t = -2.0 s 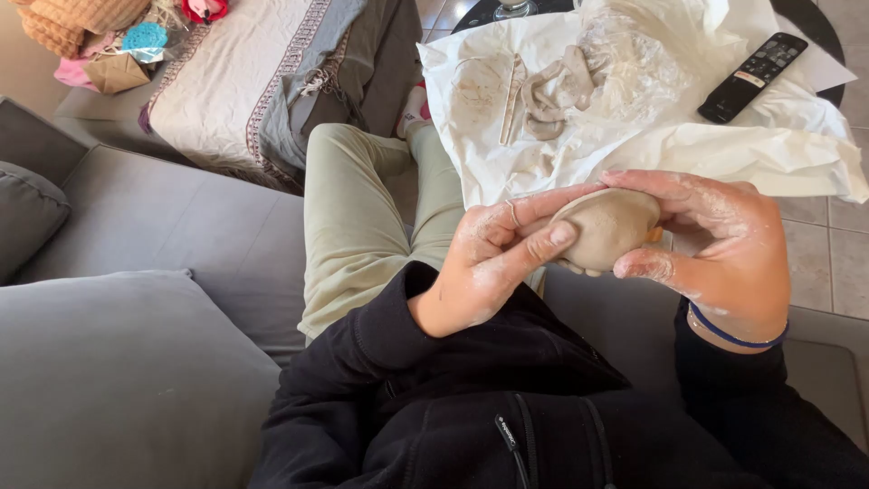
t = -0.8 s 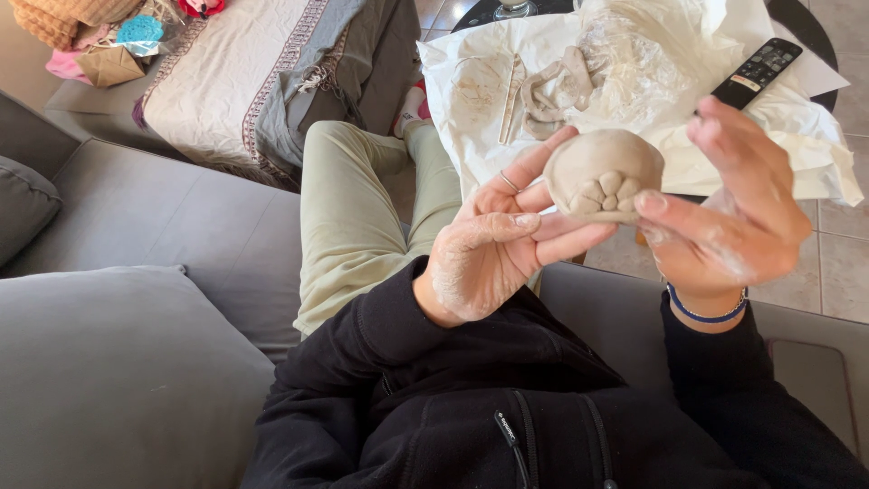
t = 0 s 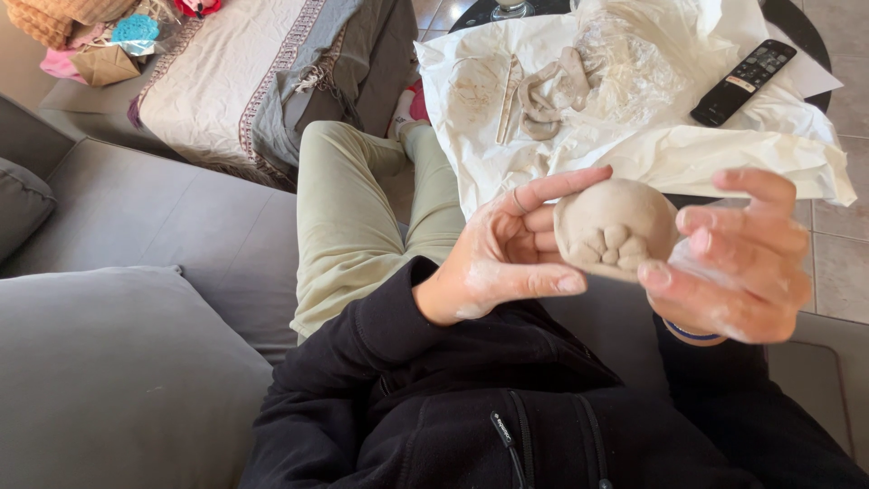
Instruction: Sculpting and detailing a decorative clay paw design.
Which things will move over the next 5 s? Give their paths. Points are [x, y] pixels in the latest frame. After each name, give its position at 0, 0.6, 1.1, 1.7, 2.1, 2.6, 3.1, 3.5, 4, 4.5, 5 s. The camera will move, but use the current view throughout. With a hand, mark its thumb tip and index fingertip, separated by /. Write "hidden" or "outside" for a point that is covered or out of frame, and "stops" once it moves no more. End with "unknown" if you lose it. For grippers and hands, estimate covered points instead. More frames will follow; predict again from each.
small clay bowl with paw design: [615, 230] [579, 316] [583, 337] [576, 304] [577, 300] [572, 299] [577, 274] [576, 221] [583, 231] [599, 257] [598, 294]
left hand: [576, 288]/[597, 181] [571, 294]/[567, 249] [581, 326]/[591, 296] [571, 291]/[575, 253] [581, 300]/[574, 247] [586, 309]/[575, 244] [576, 275]/[575, 223] [555, 244]/[559, 187] [552, 252]/[561, 193] [565, 270]/[585, 212] [580, 290]/[591, 242]
right hand: [625, 267]/[650, 280] [606, 373]/[628, 368] [628, 346]/[650, 367] [617, 331]/[647, 310] [615, 326]/[640, 321] [626, 386]/[687, 310] [581, 261]/[619, 248] [591, 216]/[608, 186] [605, 205]/[624, 182] [587, 247]/[631, 217] [621, 280]/[642, 254]

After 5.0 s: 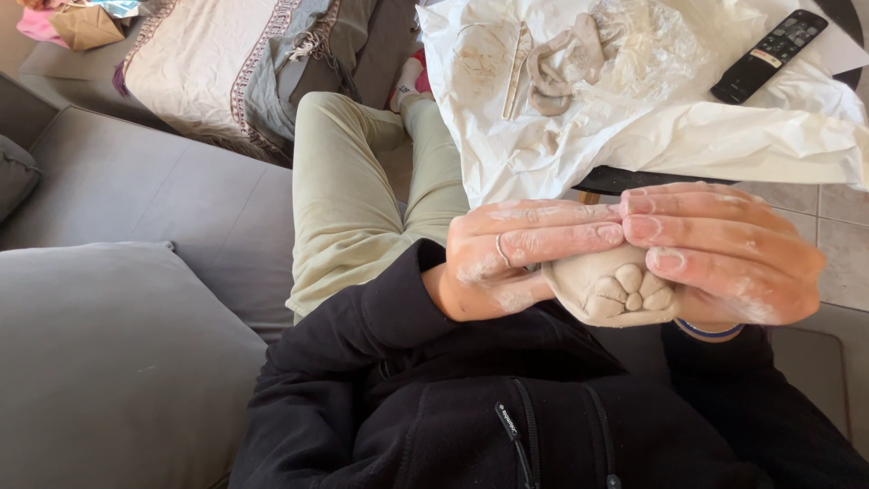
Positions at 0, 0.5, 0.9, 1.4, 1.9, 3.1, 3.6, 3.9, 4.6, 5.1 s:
small clay bowl with paw design: [614, 281] [603, 310] [606, 315] [606, 305] [610, 307] [616, 298] [611, 292] [608, 283] [602, 332] [601, 347]
left hand: [594, 277]/[610, 226] [586, 286]/[610, 258] [575, 300]/[603, 269] [591, 297]/[611, 252] [589, 297]/[615, 259] [589, 287]/[614, 253] [587, 277]/[607, 244] [588, 277]/[595, 236] [596, 329]/[618, 294] [585, 338]/[609, 313]
right hand: [637, 267]/[662, 240] [666, 344]/[672, 335] [631, 352]/[634, 367] [617, 357]/[599, 387] [631, 370]/[619, 364] [642, 332]/[693, 325] [634, 337]/[635, 346] [643, 319]/[658, 323] [650, 350]/[667, 344] [661, 391]/[657, 393]

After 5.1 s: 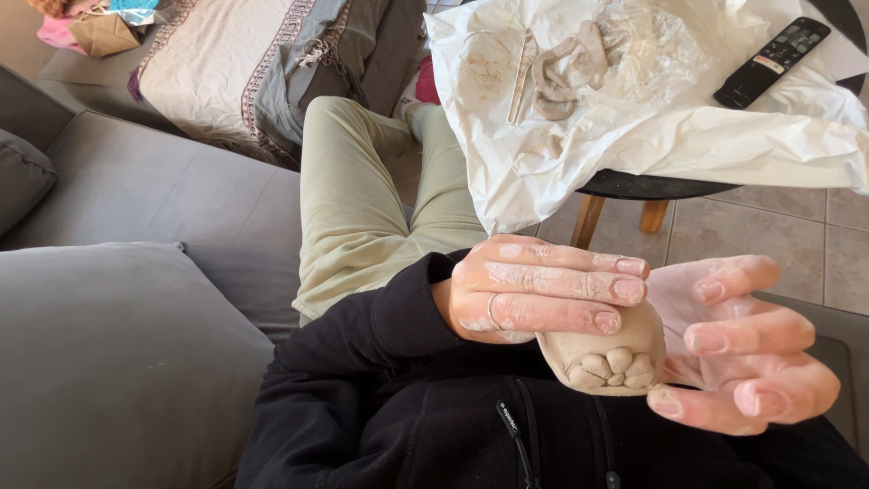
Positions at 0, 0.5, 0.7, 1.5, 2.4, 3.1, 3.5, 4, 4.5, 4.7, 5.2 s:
small clay bowl with paw design: [603, 345] [602, 332] [608, 321] [608, 312] [584, 301] [606, 238] [601, 226] [609, 201] [560, 142] [557, 172] [528, 189]
left hand: [587, 336]/[610, 311] [589, 308]/[614, 288] [599, 300]/[621, 277] [597, 296]/[619, 268] [580, 293]/[581, 252] [566, 260]/[605, 186] [559, 253]/[600, 174] [593, 224]/[597, 160] [515, 142]/[546, 108] [458, 126]/[536, 105] [431, 120]/[525, 62]
right hand: [663, 390]/[659, 392] [702, 387]/[702, 388] [625, 346]/[613, 362] [622, 344]/[645, 310] [590, 275]/[650, 243] [631, 222]/[646, 190] [635, 214]/[642, 180] [638, 188]/[657, 157] [558, 193]/[560, 99] [543, 195]/[540, 139] [511, 268]/[517, 156]

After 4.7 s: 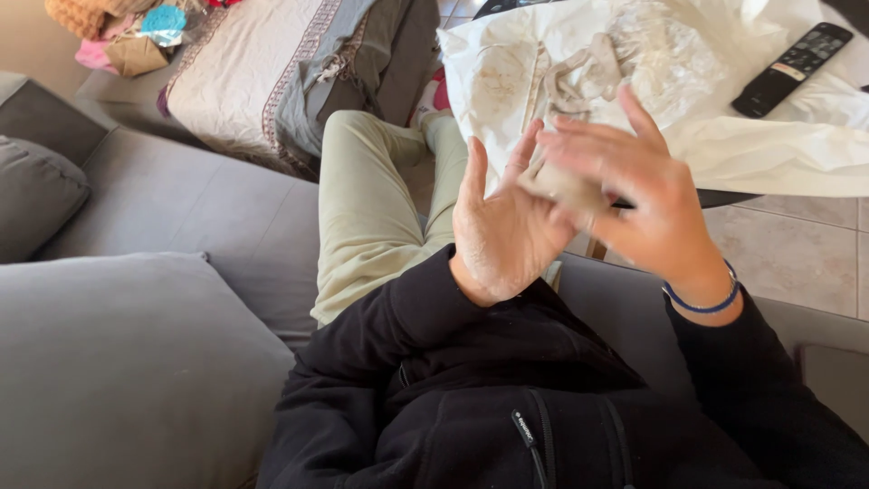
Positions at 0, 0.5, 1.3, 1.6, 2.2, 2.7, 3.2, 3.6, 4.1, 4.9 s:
small clay bowl with paw design: [568, 186] [538, 204] [535, 199] [535, 198] [546, 203] [556, 219] [556, 224] [562, 233] [573, 229] [549, 219]
left hand: [470, 141]/[547, 119] [443, 137]/[535, 80] [450, 145]/[526, 80] [447, 149]/[518, 81] [465, 117]/[571, 68] [477, 119]/[604, 89] [490, 130]/[605, 101] [507, 140]/[617, 113] [507, 140]/[608, 104] [446, 138]/[563, 82]
right hand: [553, 209]/[550, 155] [521, 281]/[527, 172] [522, 240]/[538, 138] [528, 239]/[562, 140] [550, 249]/[554, 158] [582, 259]/[574, 190] [600, 251]/[581, 197] [610, 233]/[589, 205] [617, 202]/[597, 177] [617, 240]/[567, 187]

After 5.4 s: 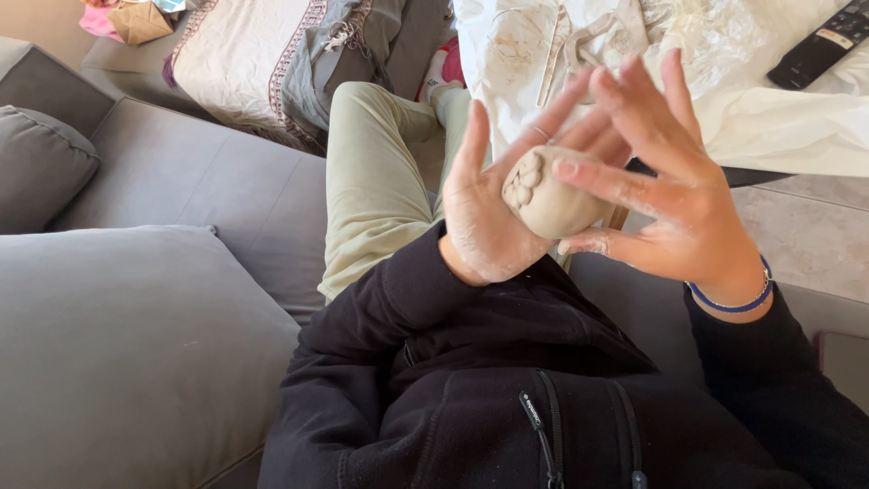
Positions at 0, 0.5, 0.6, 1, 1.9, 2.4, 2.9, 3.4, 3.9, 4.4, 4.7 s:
small clay bowl with paw design: [557, 192] [559, 180] [558, 180] [533, 166] [510, 153] [506, 152] [558, 195] [550, 196] [539, 184] [519, 169] [516, 168]
left hand: [463, 95]/[592, 71] [500, 107]/[610, 111] [495, 103]/[614, 93] [453, 102]/[570, 68] [430, 108]/[486, 42] [430, 120]/[465, 48] [458, 109]/[596, 49] [445, 102]/[586, 43] [445, 116]/[554, 51] [444, 130]/[503, 62] [439, 130]/[490, 56]
right hand: [566, 263]/[560, 181] [576, 226]/[569, 137] [575, 230]/[571, 137] [552, 203]/[560, 131] [524, 267]/[552, 150] [506, 281]/[549, 169] [627, 309]/[602, 208] [641, 340]/[590, 243] [572, 315]/[546, 241] [539, 279]/[515, 210] [528, 269]/[511, 205]

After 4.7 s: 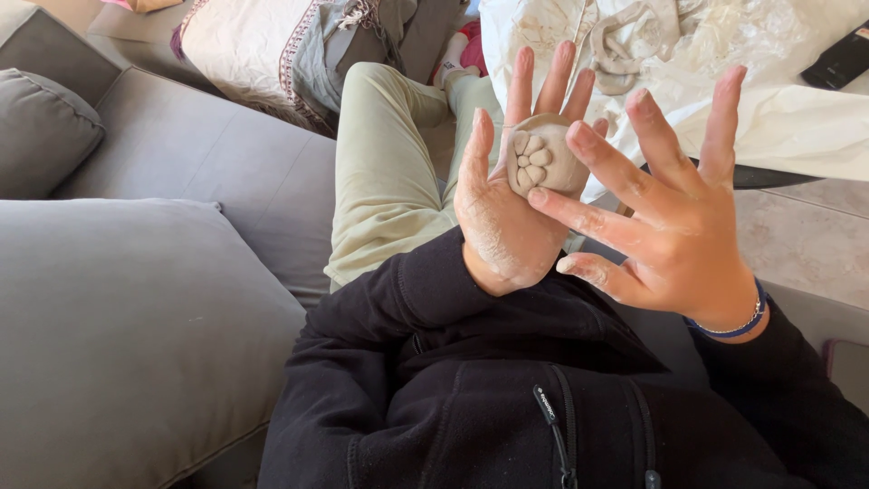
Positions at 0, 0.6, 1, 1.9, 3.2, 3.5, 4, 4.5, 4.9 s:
small clay bowl with paw design: [547, 159] [553, 160] [577, 171] [593, 213] [608, 233] [616, 243] [600, 198] [578, 188] [581, 182]
left hand: [471, 115]/[527, 40] [463, 97]/[559, 26] [460, 73]/[635, 18] [484, 97]/[699, 85] [529, 111]/[705, 118] [506, 109]/[704, 108] [476, 112]/[609, 66] [467, 107]/[581, 61] [517, 107]/[636, 119]
right hand: [552, 263]/[537, 197] [578, 265]/[566, 207] [625, 290]/[607, 220] [710, 288]/[663, 223] [703, 286]/[635, 184] [666, 309]/[632, 198] [624, 234]/[634, 156] [578, 240]/[622, 145] [600, 237]/[609, 137]

